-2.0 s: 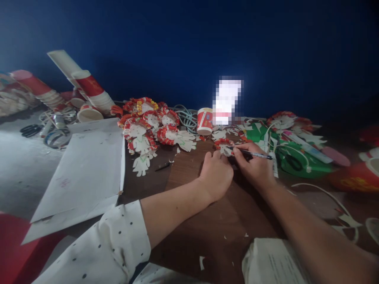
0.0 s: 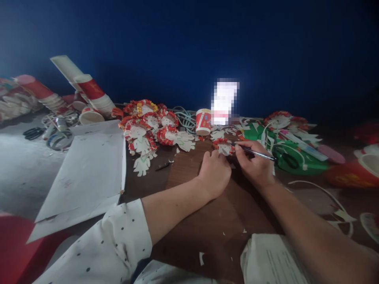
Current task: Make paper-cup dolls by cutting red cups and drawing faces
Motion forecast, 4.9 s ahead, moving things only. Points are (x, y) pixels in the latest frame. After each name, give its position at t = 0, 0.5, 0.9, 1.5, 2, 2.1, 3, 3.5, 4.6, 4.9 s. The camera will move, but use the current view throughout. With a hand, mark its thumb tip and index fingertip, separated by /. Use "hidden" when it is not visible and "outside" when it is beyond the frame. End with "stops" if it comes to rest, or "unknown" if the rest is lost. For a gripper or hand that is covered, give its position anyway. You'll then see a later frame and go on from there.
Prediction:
black marker pen: (257, 154) (259, 152) (262, 151) (260, 153) (264, 150) (265, 150) (261, 150) (261, 150) (264, 150) (265, 151)
paper doll with red headdress: (138, 136) (138, 136) (138, 136) (138, 136) (138, 136) (138, 136) (137, 133) (137, 103) (223, 164) (220, 164)
left hand: (225, 167)/(223, 166) (224, 166)/(224, 163) (224, 158)/(223, 153) (224, 161)/(221, 159) (224, 152)/(229, 140) (204, 139)/(209, 125) (126, 127)/(120, 118) (119, 95)/(106, 78) (218, 157)/(218, 143) (215, 157)/(215, 144)
right hand: (237, 147)/(237, 143) (241, 146)/(240, 143) (245, 145)/(243, 143) (242, 146)/(241, 143) (248, 141)/(246, 139) stops

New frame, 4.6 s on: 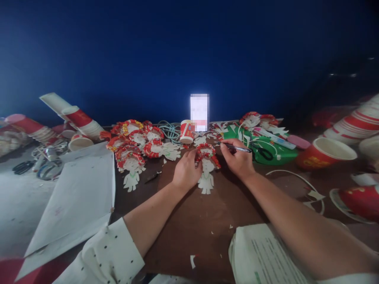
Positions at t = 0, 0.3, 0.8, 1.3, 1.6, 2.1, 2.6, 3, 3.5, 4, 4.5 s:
black marker pen: (237, 148) (237, 149) (233, 156) (228, 163) stops
left hand: (201, 161)/(199, 149) (198, 161)/(197, 149) (203, 172)/(203, 168) (204, 177)/(204, 173) stops
right hand: (222, 145)/(221, 143) (222, 145)/(222, 143) (215, 154)/(215, 152) (212, 163)/(211, 162) stops

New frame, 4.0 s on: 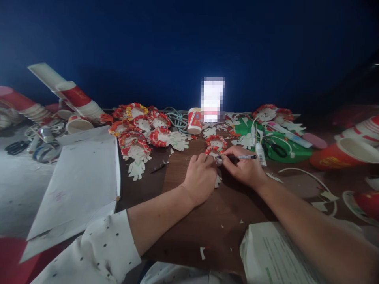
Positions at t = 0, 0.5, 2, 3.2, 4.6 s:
left hand: (214, 171)/(214, 169) (213, 171)/(213, 169) (214, 176)/(214, 165) (216, 180)/(215, 171) (216, 180)/(214, 174)

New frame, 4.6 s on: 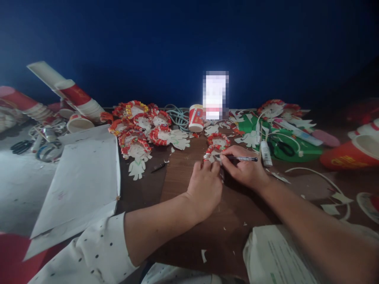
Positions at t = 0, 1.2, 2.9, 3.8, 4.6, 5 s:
black marker pen: (238, 159) (254, 156) (251, 156) (250, 154) (261, 149) (262, 151)
paper doll with red headdress: (215, 159) (219, 159) (217, 148) stops
paper doll with red headdress: (137, 155) (137, 155) (135, 154) (195, 173) (219, 169) (223, 170)
left hand: (219, 180)/(217, 173) (218, 180)/(215, 178) (132, 147)/(124, 146) (184, 161)/(182, 155) (211, 157)/(208, 147) (221, 175)/(218, 174)
right hand: (222, 157)/(221, 157) (231, 151)/(231, 150) (230, 153)/(230, 149) (231, 151)/(230, 149) (241, 144)/(239, 144) (239, 146)/(237, 146)

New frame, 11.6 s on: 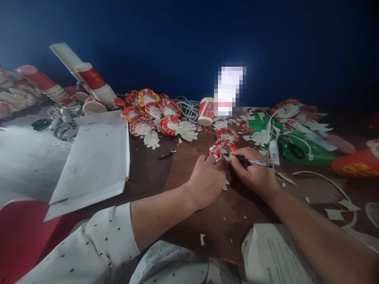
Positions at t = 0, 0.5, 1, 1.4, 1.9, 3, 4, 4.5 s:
black marker pen: (252, 163) (264, 159) (270, 153) (268, 153) (267, 153) (270, 155) (270, 148) (271, 148)
paper doll with red-yellow headdress: (148, 98) (148, 98) (148, 98) (148, 98) (148, 98) (148, 98) (149, 98) (135, 73)
left hand: (222, 174)/(224, 168) (222, 175)/(223, 169) (231, 177)/(232, 168) (231, 169)/(239, 154) (230, 169)/(239, 151) (226, 160)/(218, 136) (146, 99)/(137, 94) (126, 61)/(114, 55)
right hand: (232, 157)/(231, 156) (241, 152)/(240, 147) (247, 145)/(248, 139) (247, 145)/(246, 140) (247, 145)/(246, 140) (251, 144)/(247, 138) (256, 139)/(250, 135) (257, 138)/(250, 135)

